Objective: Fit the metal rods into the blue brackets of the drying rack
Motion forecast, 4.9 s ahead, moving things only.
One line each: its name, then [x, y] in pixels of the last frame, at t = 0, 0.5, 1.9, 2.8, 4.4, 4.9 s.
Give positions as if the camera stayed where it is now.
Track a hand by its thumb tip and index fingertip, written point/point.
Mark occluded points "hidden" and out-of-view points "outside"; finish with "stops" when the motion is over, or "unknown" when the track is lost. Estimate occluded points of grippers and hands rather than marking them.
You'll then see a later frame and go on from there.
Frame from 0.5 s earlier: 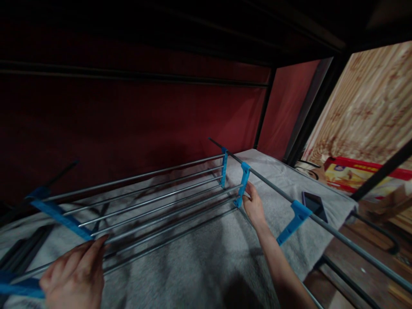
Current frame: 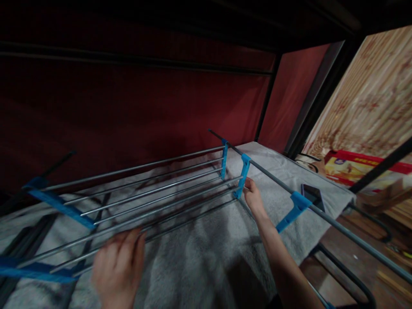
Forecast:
left hand: [142, 238]/[140, 227] [162, 238]/[168, 229] [165, 234]/[171, 226] [165, 234]/[171, 227] [168, 237]/[172, 229] [165, 239]/[175, 227]
right hand: [243, 190]/[241, 179] [241, 197]/[236, 189] stops

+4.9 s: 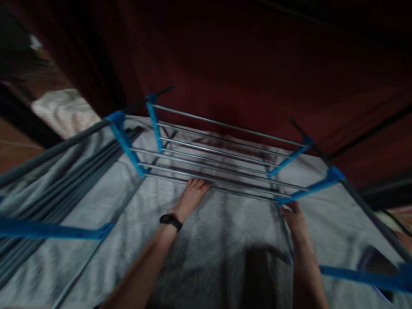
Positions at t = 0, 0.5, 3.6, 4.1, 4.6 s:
left hand: [202, 190]/[211, 187] [200, 188]/[211, 184] [143, 179]/[141, 173] [142, 178]/[140, 173] [147, 174]/[135, 171]

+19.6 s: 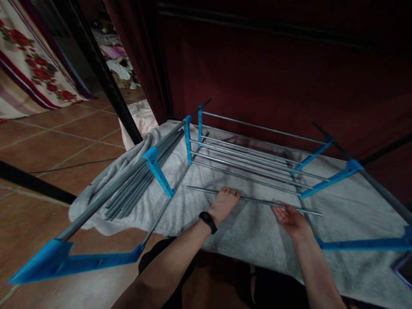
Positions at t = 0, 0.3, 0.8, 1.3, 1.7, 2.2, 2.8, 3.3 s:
gray metal rod: [251, 200] [254, 201] [258, 201] [241, 194] [237, 193] [238, 193] [250, 197] [252, 196]
left hand: [233, 198]/[236, 199] [233, 200]/[236, 199] [230, 199]/[235, 197] [215, 190]/[219, 191] [215, 189]/[217, 189] [213, 191]/[216, 190] [224, 192]/[230, 190] [234, 206]/[236, 207]
right hand: [284, 208]/[284, 204] [286, 208]/[287, 206] [291, 208]/[293, 209] [295, 204]/[300, 208] [296, 203]/[301, 207] [297, 205]/[303, 208] [300, 212]/[301, 210] [304, 214]/[303, 208]

